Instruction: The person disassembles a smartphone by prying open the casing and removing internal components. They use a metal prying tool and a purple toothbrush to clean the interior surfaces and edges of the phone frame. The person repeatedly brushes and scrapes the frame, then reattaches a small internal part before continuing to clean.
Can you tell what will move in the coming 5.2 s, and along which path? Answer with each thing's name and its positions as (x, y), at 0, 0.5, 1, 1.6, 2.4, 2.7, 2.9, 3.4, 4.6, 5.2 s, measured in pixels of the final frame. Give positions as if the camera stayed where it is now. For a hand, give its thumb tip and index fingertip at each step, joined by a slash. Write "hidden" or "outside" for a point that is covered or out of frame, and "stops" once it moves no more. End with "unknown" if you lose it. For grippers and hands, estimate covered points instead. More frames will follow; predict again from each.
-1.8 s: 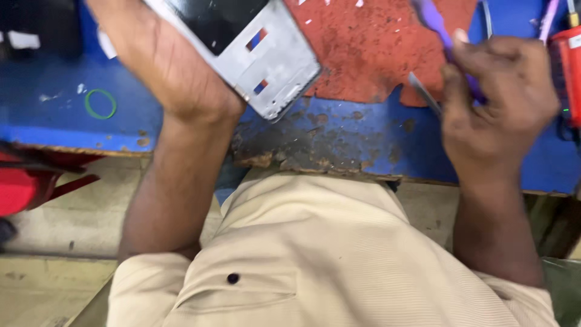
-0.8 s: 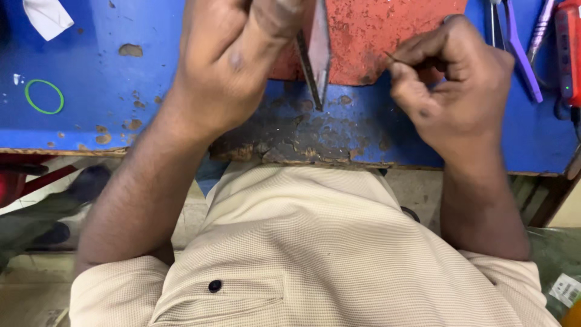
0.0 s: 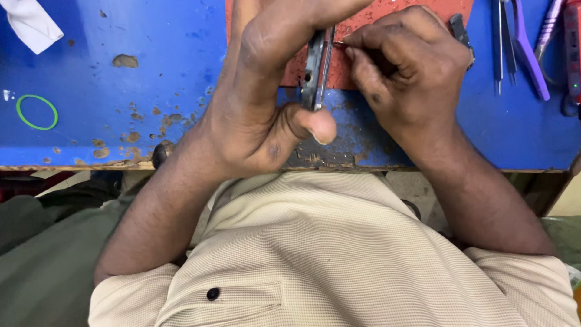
smartphone frame: (317, 64) (317, 73) (318, 77) (316, 77) (314, 82) (314, 83) (315, 85) (325, 83) (313, 45) (317, 75)
thin metal prying blade: (341, 44) (341, 44) (340, 44) hidden hidden hidden hidden hidden (390, 26) (339, 24)
left hand: (330, 144)/(334, 51) (325, 162)/(337, 65) (330, 166)/(341, 65) (333, 163)/(336, 71) (332, 168)/(341, 76) (331, 168)/(335, 82) (331, 170)/(341, 84) (336, 143)/(337, 87) (318, 123)/(293, 112) (321, 156)/(326, 173)
right hand: (362, 54)/(362, 46) (349, 62)/(359, 50) (349, 59)/(358, 47) (346, 75)/(356, 62) (345, 77)/(353, 65) (344, 79)/(356, 70) (340, 91)/(350, 78) (347, 99)/(347, 80) (399, 34)/(399, 19) (355, 29)/(352, 21)

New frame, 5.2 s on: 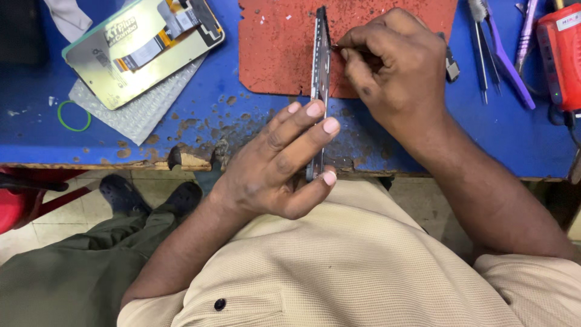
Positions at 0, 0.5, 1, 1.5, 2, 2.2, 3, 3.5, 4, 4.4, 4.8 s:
smartphone frame: (320, 89) (323, 101) (323, 106) (322, 103) (322, 105) (322, 106) (316, 97) (311, 67) (322, 75) (327, 84) (333, 84)
thin metal prying blade: (339, 47) (339, 59) (335, 89) hidden hidden hidden (334, 162) (417, 81) (407, 79) (390, 91) (388, 93)
left hand: (324, 163)/(328, 175) (322, 162)/(326, 181) (324, 170)/(325, 182) (321, 170)/(326, 172) (321, 168)/(325, 167) (322, 169)/(325, 169) (324, 168)/(311, 151) (286, 121)/(247, 9) (300, 117)/(267, 21) (291, 132)/(287, 45) (293, 132)/(299, 51)
right hand: (352, 51)/(350, 45) (355, 65)/(350, 59) (345, 91)/(345, 84) (337, 139)/(342, 126) (331, 163)/(336, 149) (333, 173)/(335, 159) (349, 162)/(343, 154) (419, 87)/(424, 83) (412, 85)/(416, 77) (393, 95)/(401, 86) (392, 96)/(399, 88)

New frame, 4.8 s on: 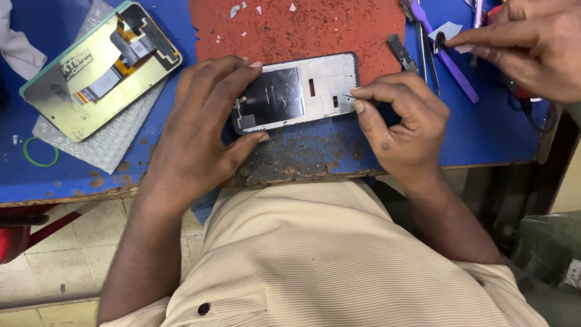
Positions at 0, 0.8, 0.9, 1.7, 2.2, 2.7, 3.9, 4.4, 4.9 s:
smartphone frame: (295, 93) (316, 80) (314, 79) (314, 82) (313, 81) (313, 82) (312, 82) (308, 85) (251, 111)
thin metal prying blade: (350, 96) (281, 91) (273, 88) (272, 116) (271, 110) (273, 107) (267, 116) (318, 94) (391, 78)
left hand: (263, 142)/(255, 66) (275, 125)/(246, 43) (273, 123)/(245, 45) (277, 127)/(245, 54) (275, 125)/(247, 53) (273, 127)/(249, 51) (275, 131)/(252, 54) (279, 131)/(257, 49) (221, 118)/(210, 51)
right hand: (355, 99)/(360, 90) (298, 92)/(292, 83) (289, 91)/(283, 83) (279, 114)/(277, 105) (278, 111)/(276, 102) (281, 110)/(280, 102) (273, 119)/(265, 106) (329, 94)/(322, 83) (385, 86)/(394, 70)

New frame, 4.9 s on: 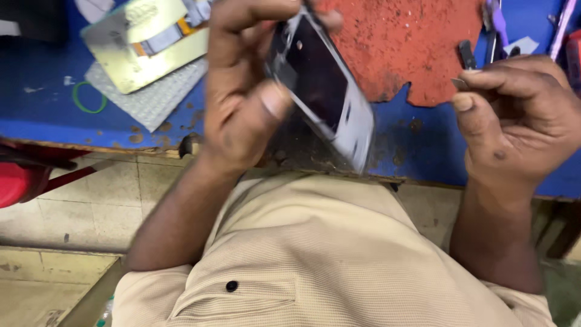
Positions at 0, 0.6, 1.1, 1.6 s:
smartphone frame: (322, 91) (323, 142) (319, 140) (307, 131)
thin metal prying blade: (460, 84) (324, 72) (311, 73) (341, 64)
left hand: (295, 92)/(292, 22) (281, 78)/(335, 44) (287, 81)/(329, 45) (268, 57)/(331, 35)
right hand: (452, 91)/(465, 77) (333, 80)/(339, 72) (325, 80)/(325, 71) (354, 76)/(361, 60)

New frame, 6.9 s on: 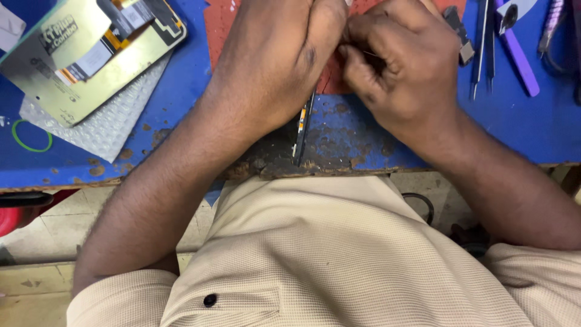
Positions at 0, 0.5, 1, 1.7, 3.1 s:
thin metal prying blade: (358, 50) (360, 41) (362, 33) (359, 46) hidden
right hand: (357, 43)/(357, 34) (363, 51)/(355, 27) (370, 46)/(365, 30) (367, 50)/(363, 44) (375, 41)/(366, 23)

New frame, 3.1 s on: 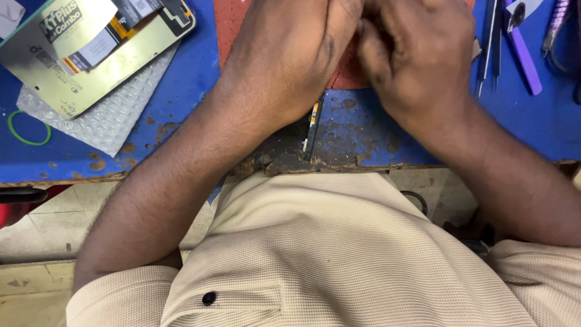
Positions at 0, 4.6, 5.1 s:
smartphone frame: (317, 104) hidden (260, 23)
thin metal prying blade: hidden (329, 120) (365, 114)
purple toothbrush: (521, 47) (521, 47) (506, 11)
right hand: (382, 36)/(375, 18) (348, 123)/(340, 112) (509, 46)/(524, 30)

